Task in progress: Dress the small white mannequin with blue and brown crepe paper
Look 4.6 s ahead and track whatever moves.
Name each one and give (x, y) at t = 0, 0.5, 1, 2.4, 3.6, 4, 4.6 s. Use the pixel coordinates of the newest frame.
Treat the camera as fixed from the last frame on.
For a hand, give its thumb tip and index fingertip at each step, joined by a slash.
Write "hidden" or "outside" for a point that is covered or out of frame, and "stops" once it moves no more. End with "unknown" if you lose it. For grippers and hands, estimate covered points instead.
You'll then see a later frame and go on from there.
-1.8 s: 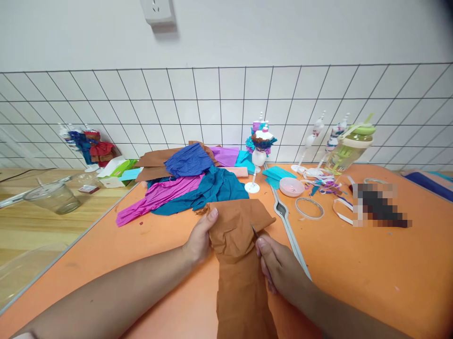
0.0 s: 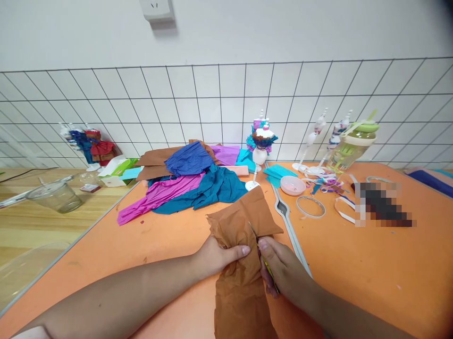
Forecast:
yellow and green thread snips: (264, 262) (255, 241) (265, 261) (257, 241) (267, 261) (263, 238) (258, 237)
left hand: (250, 247)/(252, 231) (229, 217)/(239, 212) (237, 222)/(236, 208) (232, 216)/(241, 215) (241, 236)/(244, 225) (251, 246)/(254, 236) (242, 228)/(246, 215)
right hand: (258, 239)/(260, 266) (257, 241)/(264, 264) (259, 237)/(262, 268) (258, 237)/(263, 259) (260, 236)/(258, 263) (262, 236)/(251, 253) (259, 240)/(261, 260)

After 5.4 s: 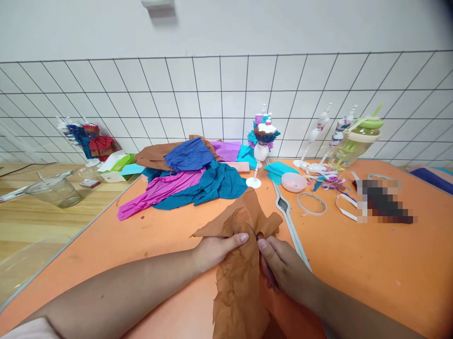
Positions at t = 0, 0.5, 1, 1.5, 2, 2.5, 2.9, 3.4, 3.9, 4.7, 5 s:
large crumpled brown crepe paper: (238, 268) (241, 265) (243, 263) (246, 263) (249, 265) (250, 266) (249, 268) (251, 267) (252, 269) (246, 268) (249, 274)
yellow and green thread snips: (258, 241) (257, 234) (266, 262) (265, 253) (267, 257) (259, 233) (261, 246) (265, 254) (262, 244) (263, 261) (266, 258)
left hand: (248, 232)/(250, 222) (230, 217)/(237, 207) (242, 225)/(243, 206) (245, 229)/(247, 209) (252, 238)/(256, 214) (230, 222)/(242, 208) (244, 226)/(241, 196) (246, 226)/(236, 195) (247, 228)/(240, 199) (242, 220)/(244, 212) (248, 227)/(252, 217)
right hand: (257, 238)/(264, 267) (256, 236)/(266, 262) (259, 237)/(260, 265) (259, 237)/(256, 261) (261, 235)/(249, 249) (260, 234)/(257, 252) (258, 238)/(255, 256) (261, 234)/(260, 254) (261, 236)/(261, 256) (257, 238)/(259, 257) (260, 235)/(262, 258)

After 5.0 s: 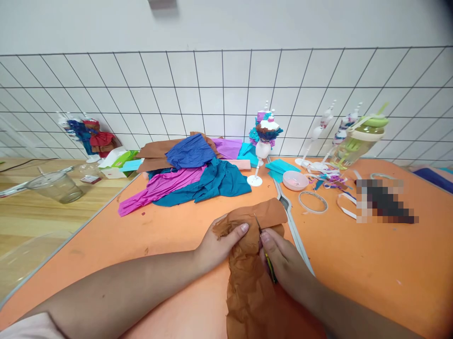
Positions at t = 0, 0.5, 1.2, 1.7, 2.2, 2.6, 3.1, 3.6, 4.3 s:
large crumpled brown crepe paper: (249, 271) (249, 274) (247, 274) (244, 276) (243, 276) (242, 275) (239, 276) (240, 277) (237, 264)
yellow and green thread snips: (267, 255) (267, 247) (266, 247) (267, 254) (262, 248) (263, 252) (257, 258) (260, 254) (282, 229)
left hand: (249, 224)/(252, 215) (251, 226)/(255, 218) (249, 225)/(256, 223) (242, 217)/(252, 220) (243, 219)/(240, 222) (243, 220)/(245, 227) (246, 221)/(248, 227) (248, 224)/(252, 230) (242, 297)/(266, 274)
right hand: (261, 233)/(263, 255) (264, 230)/(266, 255) (262, 230)/(265, 252) (262, 231)/(262, 252) (258, 236)/(259, 254) (257, 236)/(257, 254) (249, 240)/(250, 254) (255, 234)/(252, 249) (280, 207)/(271, 223)

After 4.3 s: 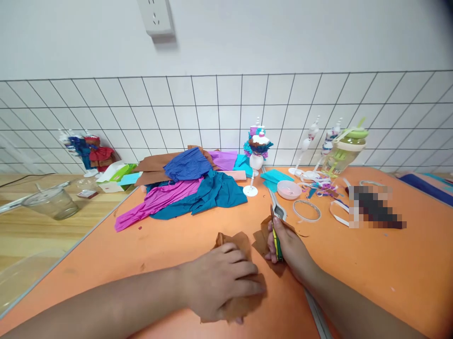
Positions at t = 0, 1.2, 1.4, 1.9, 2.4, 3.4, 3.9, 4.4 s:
large crumpled brown crepe paper: (235, 278) (192, 210) (192, 217) stops
small brown crepe paper strip: (265, 241) (265, 241) (276, 244) (268, 267) (261, 265) (253, 265) (260, 283) (262, 276)
yellow and green thread snips: (276, 239) (289, 226) (306, 214) (322, 230) (325, 235) (334, 244) stops
small white mannequin with blue and brown ruffles: (256, 161) (256, 161) (256, 161) (256, 161) (256, 161) (257, 181) (262, 189) (281, 193)
left hand: (240, 311)/(263, 286) (228, 219)/(226, 216) (264, 268)/(258, 241) (252, 250)/(249, 247) (252, 260)/(256, 248) (251, 261)/(253, 255) (254, 251)/(251, 244) (256, 250)/(256, 245)
right hand: (275, 217)/(268, 233) (294, 211)/(276, 227) (301, 220)/(306, 226) (329, 244)/(333, 243) (266, 204)/(269, 196) (248, 206)/(251, 213) (265, 219)/(255, 212) (255, 185)/(250, 182)

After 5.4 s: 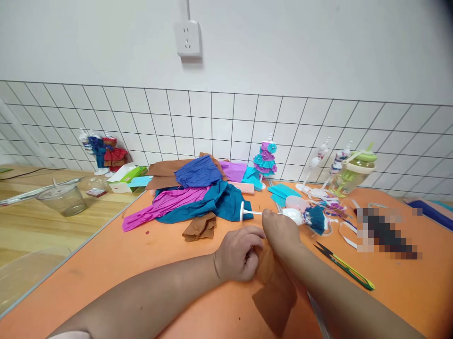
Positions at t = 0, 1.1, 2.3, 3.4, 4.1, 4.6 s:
small brown crepe paper strip: (273, 282) (271, 276) (270, 289) (279, 268) (272, 250) (276, 249)
left hand: (252, 254)/(265, 243) (254, 230)/(256, 234) (254, 257)/(248, 251) (248, 231)/(247, 233) (248, 202)/(246, 189) (255, 204)/(260, 198)

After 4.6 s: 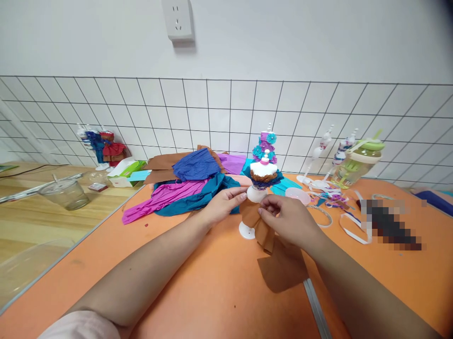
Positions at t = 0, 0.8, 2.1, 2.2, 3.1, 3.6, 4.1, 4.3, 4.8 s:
left hand: (249, 196)/(256, 190) (245, 205)/(240, 203) (247, 194)/(238, 189) (248, 192)/(241, 193) (246, 196)/(246, 202) (247, 197)/(246, 194) (247, 195)/(238, 181) (247, 194)/(240, 186) (257, 202)/(248, 186)
right hand: (262, 210)/(262, 214) (265, 209)/(265, 212) (261, 207)/(260, 207) (261, 207)/(261, 207) (264, 204)/(264, 206) stops

